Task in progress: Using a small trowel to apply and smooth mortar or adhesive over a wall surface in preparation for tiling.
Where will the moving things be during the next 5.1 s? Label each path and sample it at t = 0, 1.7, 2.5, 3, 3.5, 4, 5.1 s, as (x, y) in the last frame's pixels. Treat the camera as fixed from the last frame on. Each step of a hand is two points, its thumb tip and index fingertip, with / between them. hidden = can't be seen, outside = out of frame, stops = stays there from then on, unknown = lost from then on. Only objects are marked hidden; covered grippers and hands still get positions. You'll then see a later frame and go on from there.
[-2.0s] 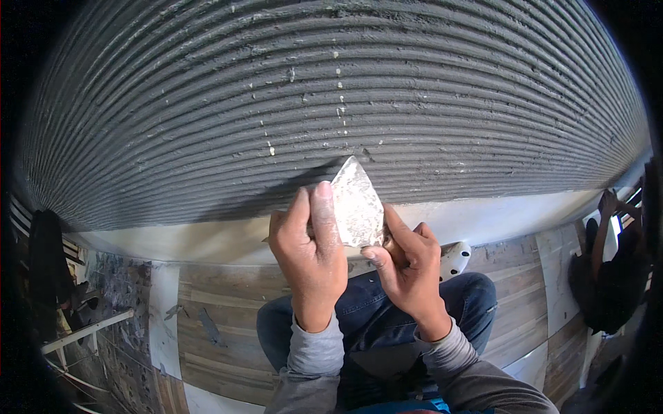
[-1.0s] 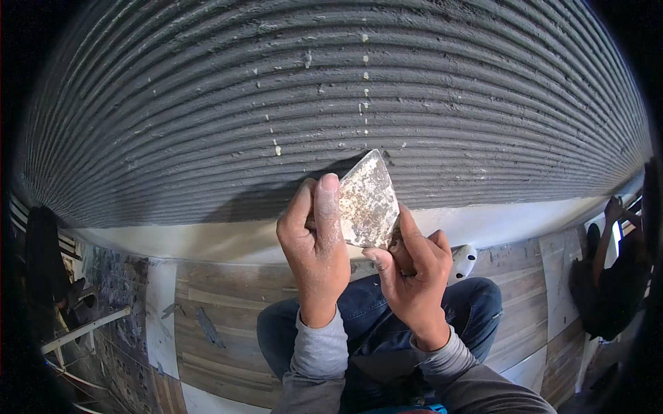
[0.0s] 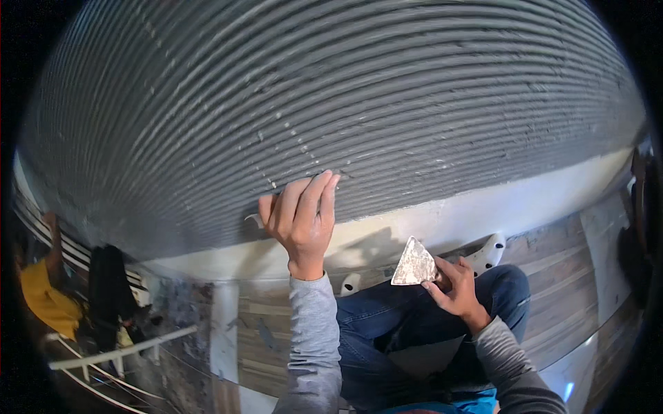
worn metal scraper trowel: (415, 266) (390, 288) (391, 289) (391, 288) (389, 289) (396, 283) (350, 219)
small piece of sandpaper: (254, 219) (242, 206) (230, 217) (234, 207) (230, 217) hidden hidden
left hand: (333, 179)/(328, 176) (309, 170)/(306, 176) (303, 178)/(302, 177) (296, 170)/(294, 176) (302, 177)/(301, 176) (285, 199)/(291, 205) (332, 207)/(332, 215)
right hand: (424, 287)/(433, 257) (408, 305)/(409, 278) (408, 305)/(410, 280) (408, 305)/(410, 279) (407, 305)/(409, 279) (411, 301)/(414, 276) (370, 259)/(376, 205)

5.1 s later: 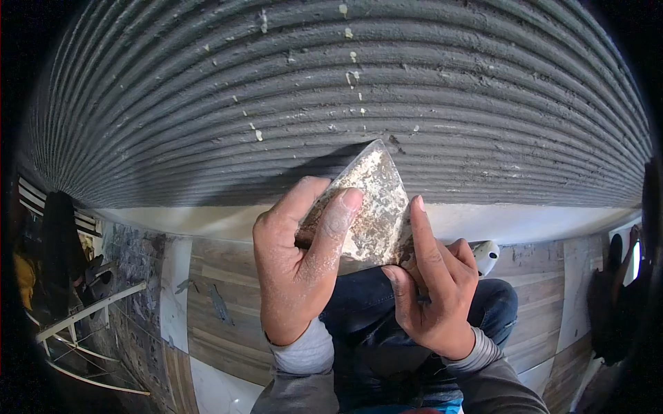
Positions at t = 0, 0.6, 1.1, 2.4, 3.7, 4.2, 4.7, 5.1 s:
worn metal scraper trowel: (372, 209) (373, 198) (376, 202) (380, 197) (370, 204) (392, 202) (375, 202) (366, 209)
left hand: (354, 189)/(344, 197) (358, 175)/(354, 189) (355, 183)/(350, 194) (358, 180)/(353, 182) (349, 185)/(348, 193) (367, 179)/(360, 187) (355, 174)/(352, 176) (343, 182)/(339, 189)
right hand: (382, 267)/(415, 198) (383, 253)/(417, 185) (382, 258)/(416, 190) (378, 242)/(415, 188) (377, 251)/(392, 204) (385, 249)/(411, 199) (376, 254)/(398, 200) (372, 259)/(387, 207)

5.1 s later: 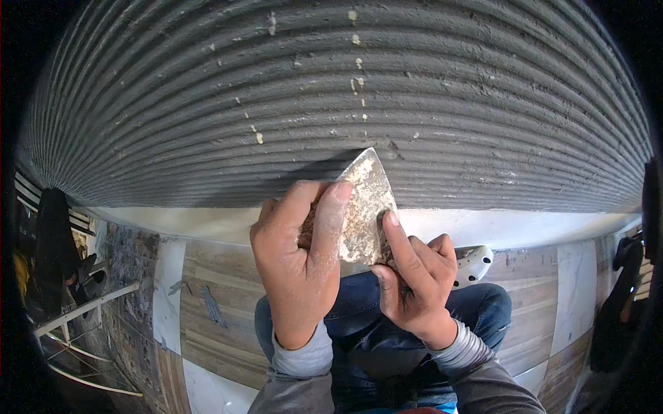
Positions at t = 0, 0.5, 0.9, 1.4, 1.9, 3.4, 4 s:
worn metal scraper trowel: (363, 212) (365, 209) (379, 203) (369, 203) (372, 211) (425, 181) (418, 194)
left hand: (340, 185)/(336, 192) (341, 183)/(337, 190) (347, 171)/(346, 189) (340, 169)/(340, 188) (343, 183)/(339, 200) (402, 154)/(385, 190) (295, 184)/(320, 219)
right hand: (367, 263)/(384, 211) (372, 264)/(389, 209) (373, 260)/(396, 206) (371, 259)/(390, 203) (374, 263)/(397, 208) (426, 235)/(455, 186) (427, 239)/(443, 185)

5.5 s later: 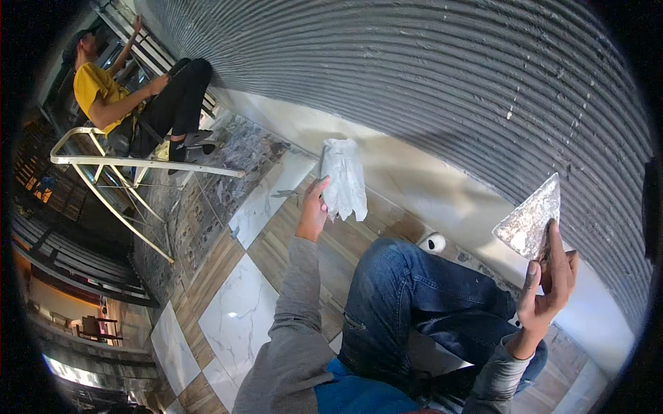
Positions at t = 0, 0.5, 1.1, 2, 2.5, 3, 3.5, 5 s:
worn metal scraper trowel: (531, 221) (525, 218) (534, 193) (529, 192) (532, 193) (529, 191) (559, 219) (552, 215)
crumpled gray rag: (343, 180) (328, 188) (436, 207) stops
small piece of sandpaper: hidden hidden hidden hidden (469, 163) (462, 163) (479, 137) (481, 130)
left hand: (327, 180)/(330, 177) (325, 194)/(304, 186) (551, 202)/(539, 192) (543, 198)/(529, 191) (544, 197)/(528, 193) (543, 196)/(522, 193) (549, 170)/(555, 159) (550, 166)/(556, 159)
right hand: (532, 264)/(555, 225) (529, 265)/(553, 222) (524, 265)/(560, 217) (512, 243)/(539, 208) (515, 237)/(539, 209) (518, 244)/(531, 209) (542, 239)/(562, 223) (539, 247)/(564, 224)

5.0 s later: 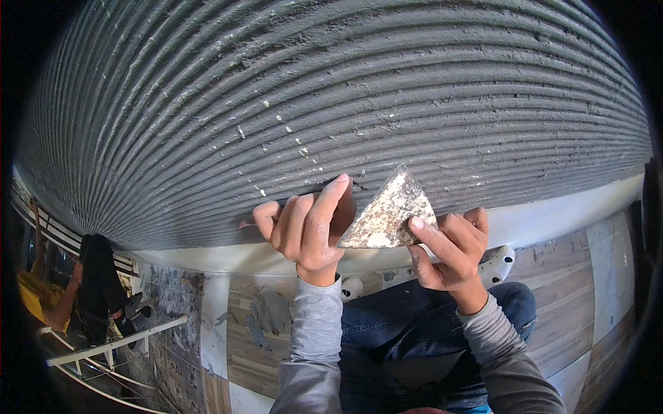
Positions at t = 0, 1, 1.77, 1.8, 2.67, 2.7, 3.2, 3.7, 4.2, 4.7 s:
worn metal scraper trowel: (393, 215) (379, 217) (362, 221) (361, 222) (366, 207) (366, 207) (366, 211) (372, 209) (379, 212) (371, 208)
small piece of sandpaper: (247, 225) (235, 223) (254, 235) (253, 237) (252, 246) stops
left hand: (348, 181)/(341, 174) (342, 180)/(334, 176) (343, 233)/(328, 236) (342, 234)/(329, 239) (346, 215)/(334, 221) (346, 215)/(334, 221) (344, 219)/(331, 232) (347, 216)/(330, 226) (346, 217)/(334, 230) (346, 221)/(333, 233)
right hand: (409, 246)/(404, 218) (408, 248)/(398, 217) (402, 258)/(378, 228) (402, 259)/(378, 229) (406, 232)/(375, 213) (404, 231)/(375, 213) (398, 240)/(371, 222) (398, 235)/(373, 220) (399, 236)/(378, 222) (405, 239)/(377, 221)

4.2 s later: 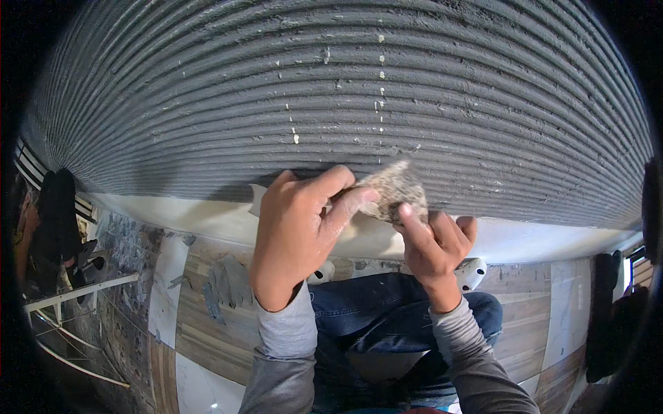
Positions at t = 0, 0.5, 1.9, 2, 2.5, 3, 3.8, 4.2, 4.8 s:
worn metal scraper trowel: (396, 195) (387, 189) (430, 189) (423, 187) (385, 199) (362, 198) (362, 203) (385, 200) (376, 199)
small piece of sandpaper: (257, 200) (251, 203) (276, 192) (276, 191) hidden hidden hidden hidden hidden
left hand: (366, 191)/(346, 202) (364, 196)/(343, 206) (378, 154)/(374, 151) (375, 153)/(371, 152) (380, 204)/(358, 198) (371, 191)/(354, 204) (365, 186)/(344, 208) (389, 182)/(366, 203) (386, 177)/(367, 193)
right hand: (401, 224)/(394, 204) (405, 229)/(391, 203) (424, 226)/(445, 197) (422, 227)/(441, 196) (401, 244)/(406, 211) (373, 251)/(378, 214) (372, 253)/(378, 212) (377, 249)/(392, 211) (377, 250)/(387, 212)

